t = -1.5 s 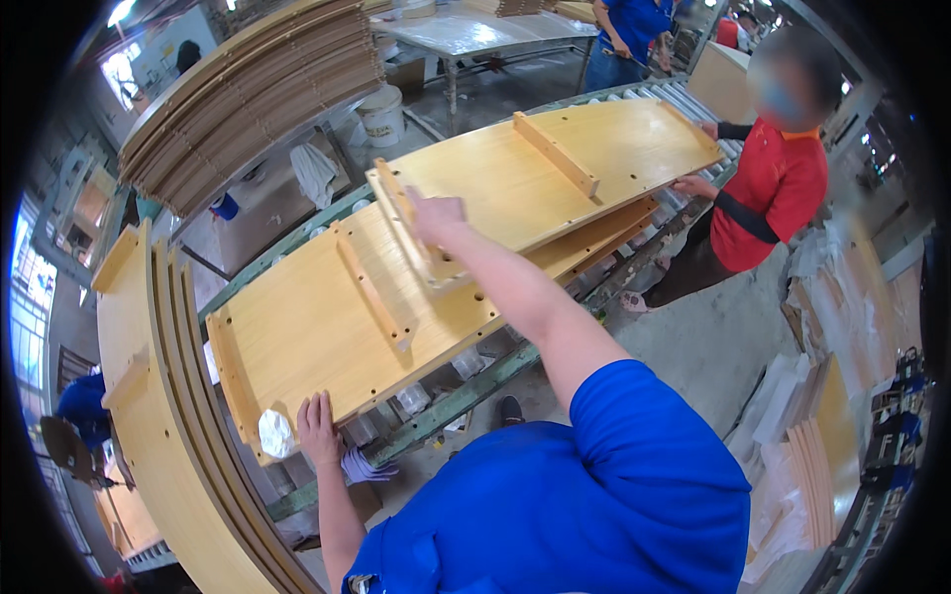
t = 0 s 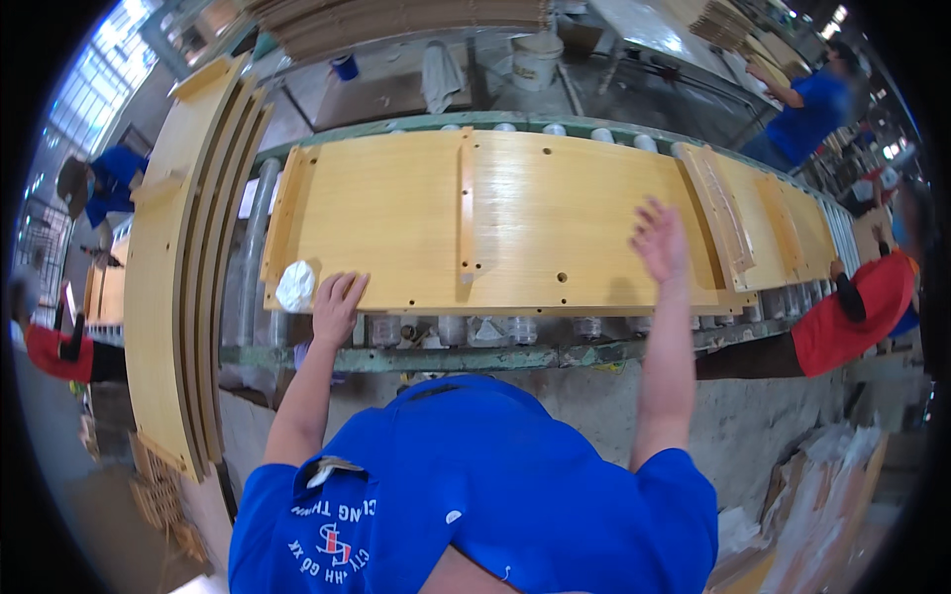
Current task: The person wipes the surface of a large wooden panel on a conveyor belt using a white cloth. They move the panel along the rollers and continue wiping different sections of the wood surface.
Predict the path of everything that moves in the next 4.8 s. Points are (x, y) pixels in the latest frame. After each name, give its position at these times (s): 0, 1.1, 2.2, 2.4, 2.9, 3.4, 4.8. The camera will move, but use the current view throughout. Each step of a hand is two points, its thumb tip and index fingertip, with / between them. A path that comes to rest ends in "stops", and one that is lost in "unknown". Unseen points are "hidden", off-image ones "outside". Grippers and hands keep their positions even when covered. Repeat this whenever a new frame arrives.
white cloth-like bundle: (296, 287) (296, 287) (646, 438) (684, 479) (724, 449) (782, 373) (766, 198)
left hand: (350, 305)/(366, 276) (386, 293)/(388, 272) (368, 296)/(375, 261) (367, 295)/(374, 257) (412, 215)/(410, 192) (715, 270)/(720, 260) (702, 278)/(709, 264)
right hand: (672, 205)/(646, 197) (340, 268)/(349, 254) (649, 438)/(641, 405) (679, 476)/(681, 448) (723, 446)/(718, 430) (771, 376)/(765, 360) (745, 193)/(744, 193)

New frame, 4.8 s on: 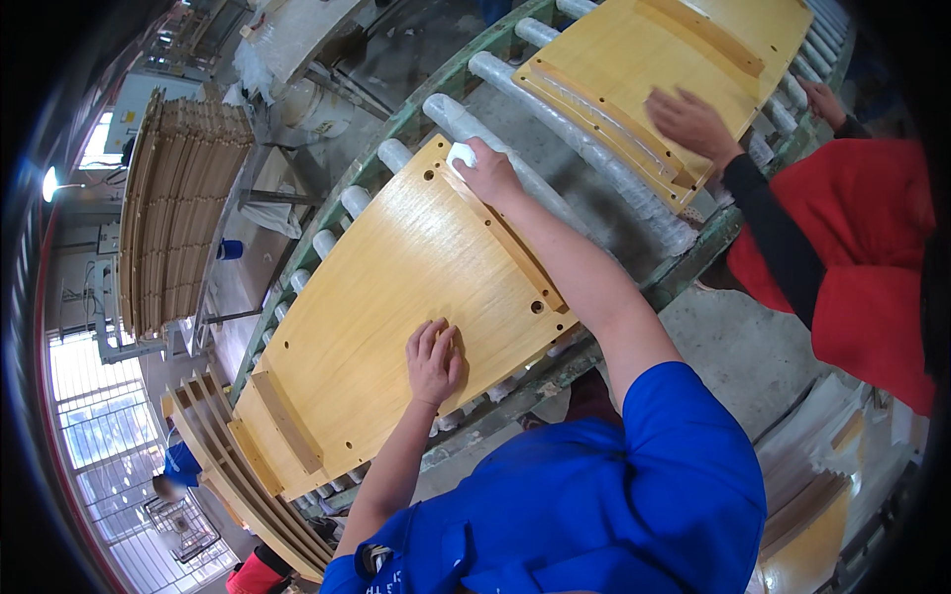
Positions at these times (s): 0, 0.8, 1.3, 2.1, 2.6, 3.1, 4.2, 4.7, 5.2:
white cloth-like bundle: (462, 154) (554, 260) (601, 290) (473, 123) (453, 126) (472, 146) (533, 213) (594, 285) (603, 289)
right hand: (452, 161)/(465, 147) (550, 261)/(559, 250) (600, 286)/(591, 279) (458, 124)/(472, 111) (443, 132)/(460, 115) (461, 152)/(478, 135) (523, 219)/(538, 200) (581, 290)/(598, 271) (592, 292)/(606, 271)

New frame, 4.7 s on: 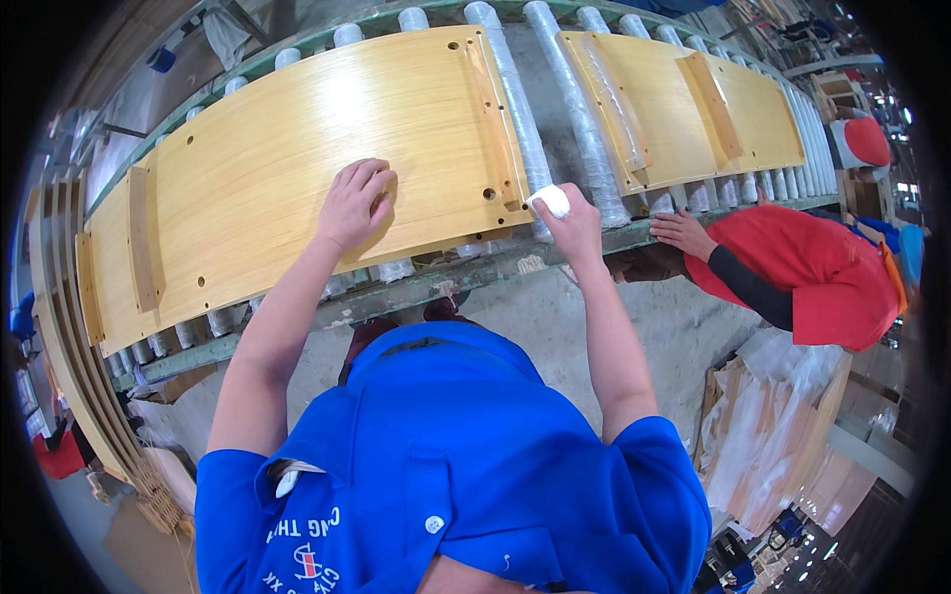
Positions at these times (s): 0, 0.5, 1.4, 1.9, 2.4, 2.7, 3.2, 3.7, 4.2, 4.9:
white cloth-like bundle: (548, 202) (553, 210) (217, 243) (157, 175) (150, 195) (155, 251) (178, 296) (163, 163) (165, 157) (172, 243)
left hand: (386, 195)/(391, 174) (385, 197)/(390, 175) (140, 275)/(133, 264) (145, 277)/(135, 263) (146, 277)/(136, 264) (146, 274)/(135, 259) (151, 272)/(141, 256) (152, 281)/(143, 263) unknown
right hand: (535, 201)/(552, 196) (542, 208)/(558, 200) (212, 232)/(216, 234) (149, 170)/(161, 164) (145, 196)/(158, 190) (150, 252)/(162, 248) (174, 293)/(180, 286) (153, 162)/(168, 151) (154, 159)/(172, 148) (161, 244)/(178, 230)

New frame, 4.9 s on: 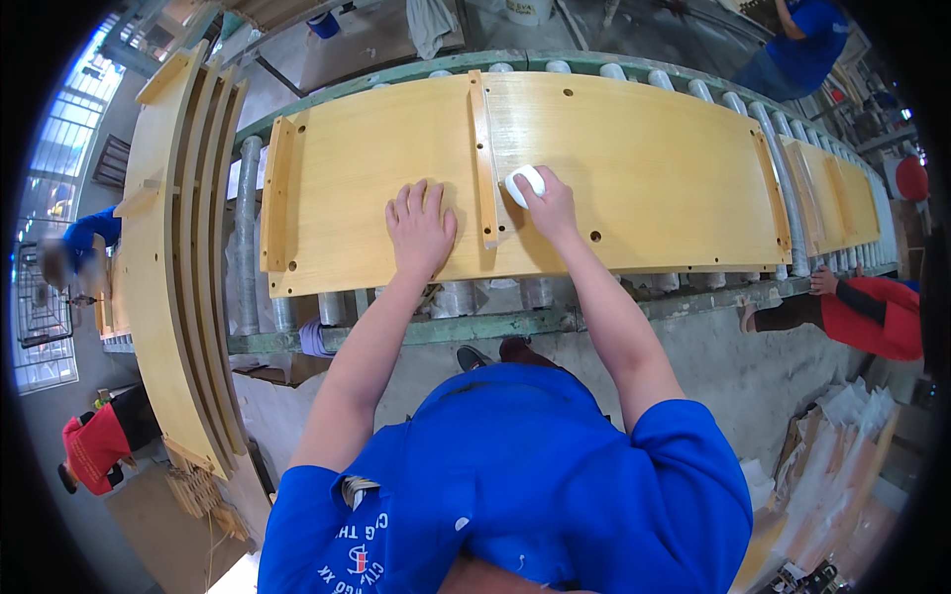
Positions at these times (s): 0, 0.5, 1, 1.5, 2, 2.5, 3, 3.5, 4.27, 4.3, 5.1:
white cloth-like bundle: (523, 183) (531, 231) (526, 256) (414, 188) (259, 237) (269, 172) (278, 116) (285, 105) (273, 141) (273, 145) (268, 193)
left hand: (446, 212)/(437, 186) (447, 211)/(438, 185) (444, 217)/(432, 190) (409, 232)/(405, 207) (410, 230)/(413, 210) (415, 234)/(421, 215) stops
right hand: (516, 177)/(526, 173) (523, 226)/(530, 222) (522, 259)/(526, 248) (408, 204)/(400, 161) (252, 249)/(259, 233) (266, 183)/(272, 169) (276, 128)/(282, 109) (281, 116)/(290, 99) (270, 155)/(279, 137) (269, 158)/(279, 142) (265, 206)/(273, 189)

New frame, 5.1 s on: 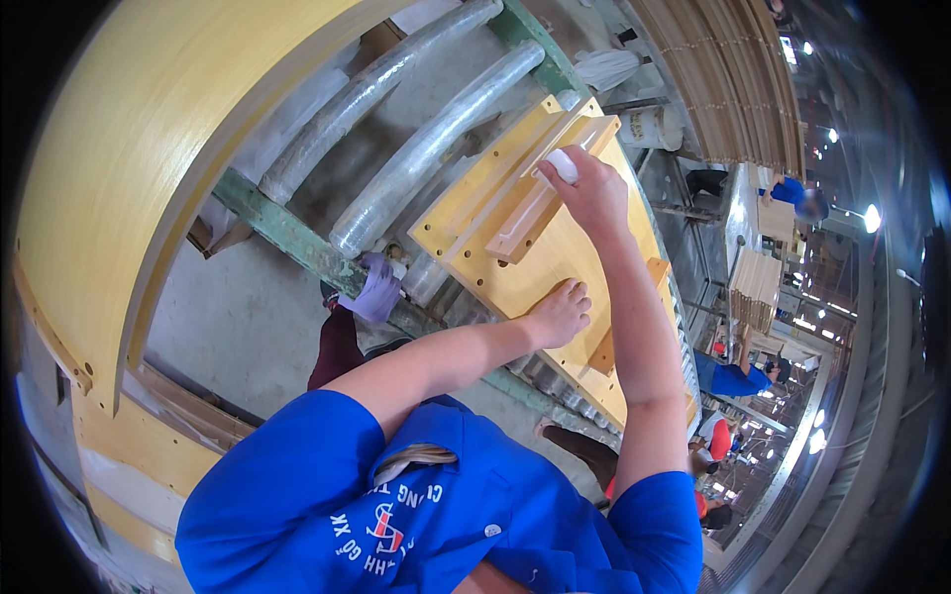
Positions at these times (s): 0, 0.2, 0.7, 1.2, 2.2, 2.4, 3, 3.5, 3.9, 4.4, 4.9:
white cloth-like bundle: (560, 165) (545, 190) (505, 245) (500, 251) (508, 288) (511, 293) (568, 366) (574, 371) (590, 392) (605, 409) (607, 408)
left hand: (576, 324)/(579, 313) (579, 321)/(583, 311) (593, 331)/(591, 318) (527, 380)/(534, 375) (408, 329)/(413, 324) (410, 329)/(415, 323) (447, 342)/(452, 335) (486, 359)/(502, 354) (502, 343)/(517, 326) (531, 346)/(536, 321) (520, 334)/(519, 306)
right hand: (542, 167)/(561, 165) (526, 192)/(545, 183) (485, 249)/(502, 234) (480, 255)/(498, 242) (495, 284)/(507, 276) (498, 291)/(511, 283) (567, 359)/(570, 356) (573, 365)/(573, 364) (592, 386)/(592, 384) (609, 403)/(607, 403) (611, 403)/(609, 403)

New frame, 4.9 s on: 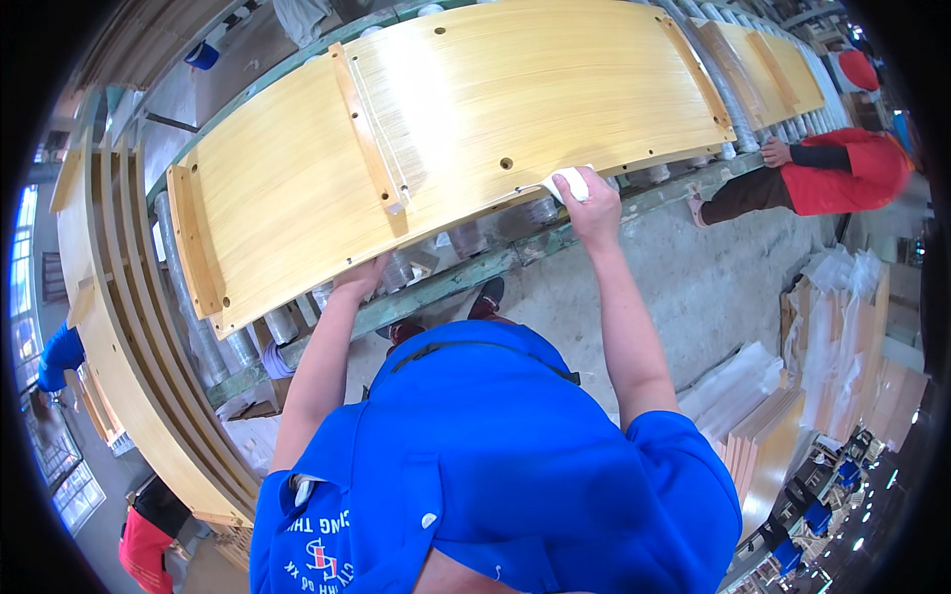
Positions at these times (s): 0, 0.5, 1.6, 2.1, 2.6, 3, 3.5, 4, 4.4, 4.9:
white cloth-like bundle: (568, 183) (663, 164) (719, 152) (733, 149) (735, 148) (685, 242) (691, 376) (706, 457) (729, 468) (777, 441)
left hand: (394, 249)/(378, 229) (383, 253)/(367, 237) (373, 256)/(354, 239) (377, 254)/(350, 242) (376, 255)/(354, 243) (381, 234)/(357, 222) (424, 231)/(414, 207) (616, 326)/(615, 312) (642, 333)/(635, 324) (773, 315)/(768, 308)
right hand: (557, 176)/(570, 172) (658, 151)/(666, 151) (719, 140)/(724, 148) (734, 137)/(738, 146) (738, 138)/(741, 147) (696, 242)/(686, 227) (686, 388)/(698, 360) (705, 461)/(712, 450) (734, 471)/(735, 461) (781, 440)/(781, 435)

